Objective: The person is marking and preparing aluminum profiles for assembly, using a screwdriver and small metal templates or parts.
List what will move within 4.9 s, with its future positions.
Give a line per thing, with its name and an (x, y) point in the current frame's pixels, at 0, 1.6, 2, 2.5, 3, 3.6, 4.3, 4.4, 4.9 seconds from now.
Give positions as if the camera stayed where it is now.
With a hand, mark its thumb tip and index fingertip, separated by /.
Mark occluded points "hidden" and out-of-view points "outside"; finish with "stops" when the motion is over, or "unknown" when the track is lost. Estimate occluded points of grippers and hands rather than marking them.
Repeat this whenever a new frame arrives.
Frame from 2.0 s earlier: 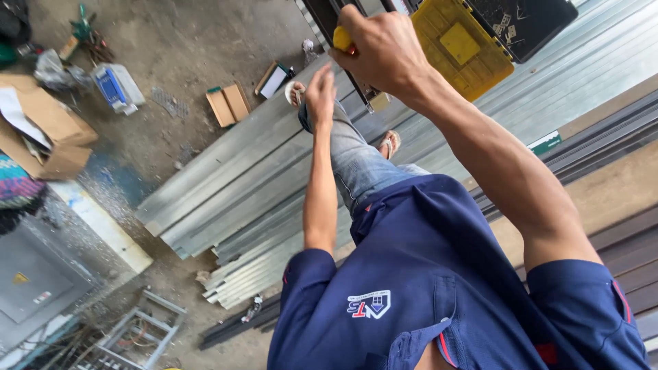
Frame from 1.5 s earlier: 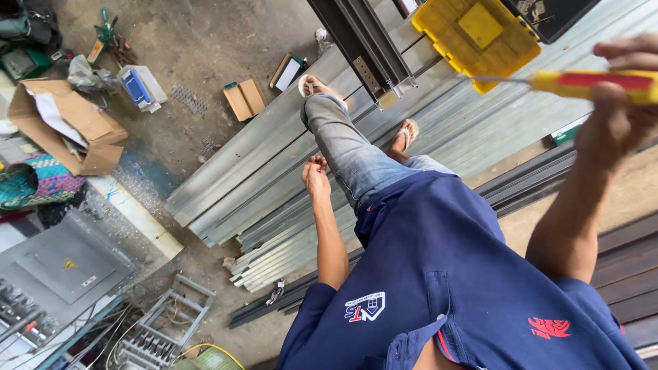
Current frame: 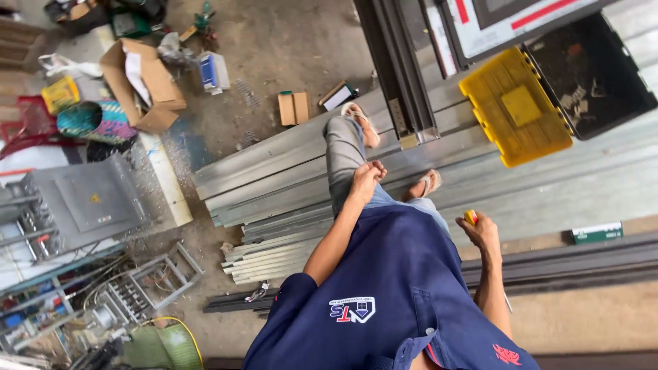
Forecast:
yellow and red screwdriver: (476, 226) hidden hidden outside outside outside outside outside outside
left hand: (382, 168)/(380, 162) outside outside outside outside outside outside outside outside
right hand: (456, 221)/(468, 223) (312, 52)/(320, 67) (271, 23)/(278, 35) outside outside outside outside outside outside

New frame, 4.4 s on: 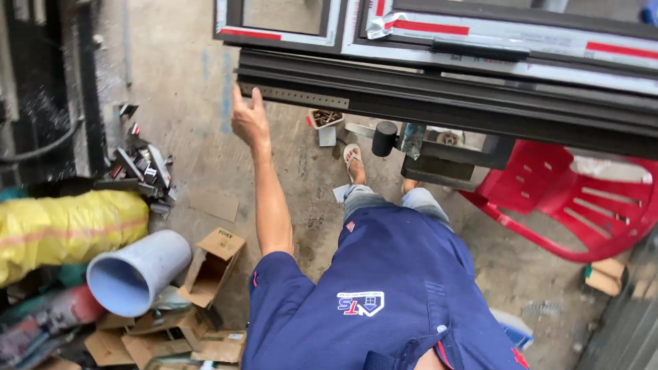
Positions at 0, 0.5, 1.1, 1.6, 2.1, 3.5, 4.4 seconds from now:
yellow and red screwdriver: (486, 247) (457, 186) (460, 227) (422, 327) (456, 367) outside outside
perforated metal strip: (296, 97) (302, 97) (358, 98) (627, 159) outside outside outside
left hand: (255, 90)/(236, 85) (252, 91)/(222, 83) (304, 81)/(295, 91) (560, 134)/(541, 144) outside outside outside
right hand: (476, 260)/(485, 274) (443, 185)/(452, 181) (457, 219)/(455, 231) (422, 316)/(411, 322) (465, 358)/(452, 359) outside outside

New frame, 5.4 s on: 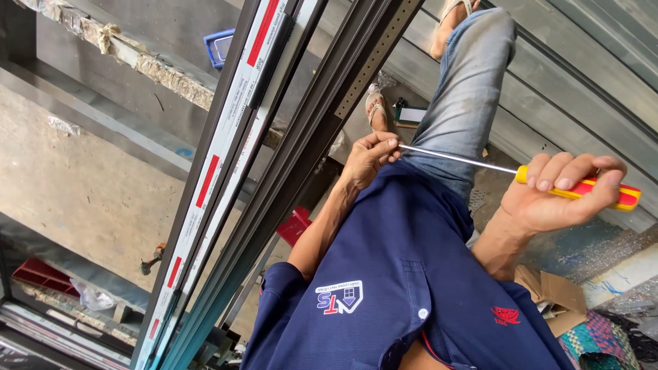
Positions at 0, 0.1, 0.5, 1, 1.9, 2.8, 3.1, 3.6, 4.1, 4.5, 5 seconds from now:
yellow and red screwdriver: (550, 182) (546, 182) (524, 181) (426, 205) (345, 149) (293, 157) (289, 169) (313, 161) (307, 152) (308, 153) (298, 157)
left hand: (394, 143)/(397, 139) (395, 142)/(393, 144) (383, 135)/(375, 146) (348, 122)/(354, 131) (343, 133)/(349, 127) (321, 120)/(311, 132) (326, 120)/(319, 126) (331, 122)/(331, 117) (325, 120)/(320, 129) (330, 123)/(321, 130) (326, 126)/(318, 132)
right hand: (619, 175)/(595, 168) (617, 177)/(593, 168) (589, 179)/(569, 170) (430, 223)/(420, 203) (321, 144)/(325, 138) (308, 154)/(278, 139) (303, 167)/(269, 166) (298, 162)/(287, 147) (288, 177)/(287, 126) (306, 169)/(274, 140) (297, 162)/(291, 141)

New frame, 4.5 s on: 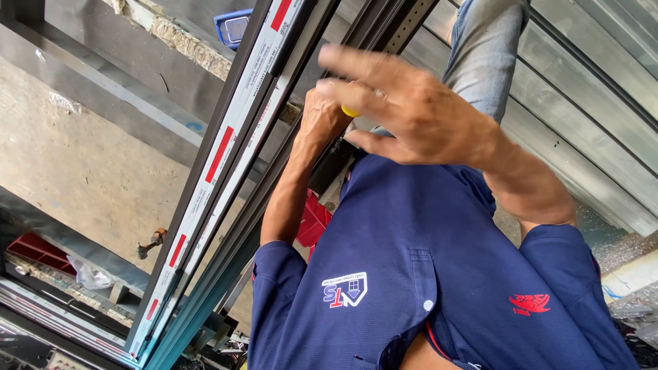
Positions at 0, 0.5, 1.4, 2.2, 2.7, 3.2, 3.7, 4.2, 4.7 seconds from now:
yellow and red screwdriver: (351, 109) (341, 110) (365, 101) (360, 113) (357, 106) (350, 96) (333, 118) (343, 118) (323, 112)
left hand: (355, 98)/(345, 105) (350, 101)/(342, 107) (356, 104)/(357, 97) (360, 108)/(367, 91) (362, 103)/(375, 84) (344, 110)/(351, 93) (311, 148)/(314, 135) (308, 150)/(310, 138) (343, 112)/(344, 102)
right hand: (345, 129)/(319, 90) (340, 117)/(337, 92) (323, 129)/(335, 94) (332, 120)/(333, 95) (341, 125)/(326, 112) (342, 106)/(333, 82) (327, 138)/(304, 126) (343, 134)/(320, 130) (319, 117)/(297, 101)

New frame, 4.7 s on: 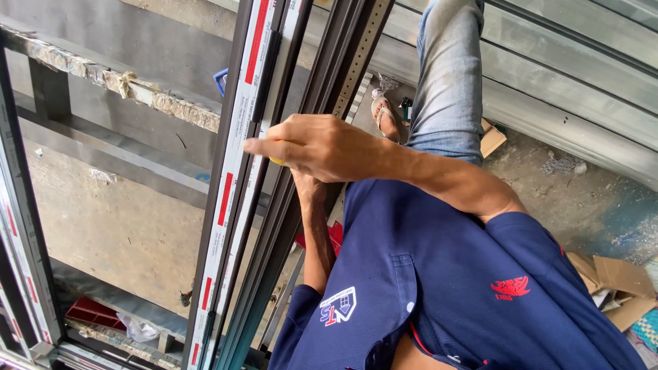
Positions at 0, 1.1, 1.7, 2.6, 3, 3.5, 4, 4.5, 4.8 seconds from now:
yellow and red screwdriver: (280, 154) (510, 130) (513, 130) (405, 98) (363, 95) (324, 113) (327, 111) (329, 101) (328, 108)
left hand: (321, 142)/(320, 134) (363, 139)/(366, 133) (361, 142)/(366, 136) (354, 98)/(348, 90) (351, 91)/(350, 77) (352, 100)/(348, 87) (347, 100)/(348, 86) (341, 102)/(340, 97) (346, 97)/(338, 104)
right hand: (278, 158)/(254, 150) (610, 111)/(590, 92) (610, 107)/(590, 92) (403, 84)/(414, 76) (335, 86)/(335, 83) (323, 122)/(298, 96) (300, 134)/(325, 89) (322, 117)/(298, 104) (333, 118)/(298, 92)

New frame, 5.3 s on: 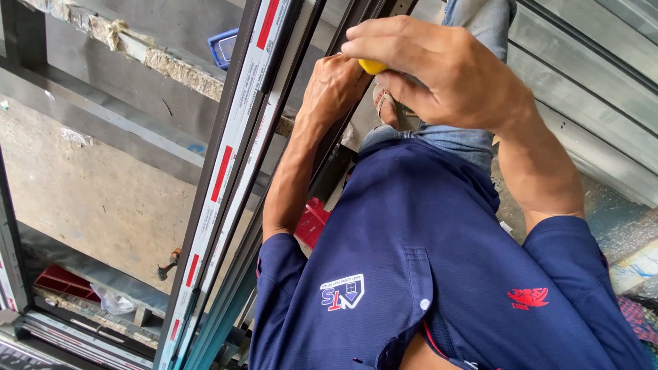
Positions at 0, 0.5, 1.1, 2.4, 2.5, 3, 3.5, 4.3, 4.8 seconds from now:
yellow and red screwdriver: (372, 65) (369, 55) (381, 58) (475, 100) (592, 77) (459, 88) (478, 80) (543, 136) outside
left hand: (365, 65)/(361, 69) (359, 66)/(360, 64) (377, 64)/(372, 63) (354, 112)/(348, 95) (365, 120)/(360, 98) (387, 102)/(383, 70) (352, 108)/(321, 90) (461, 144)/(469, 129) (468, 56)/(474, 49)
right hand: (374, 74)/(347, 50) (366, 61)/(345, 28) (364, 76)/(369, 38) (420, 88)/(452, 34) (498, 71)/(536, 10) (450, 92)/(464, 76) (465, 81)/(478, 80) (514, 145)/(542, 125) outside

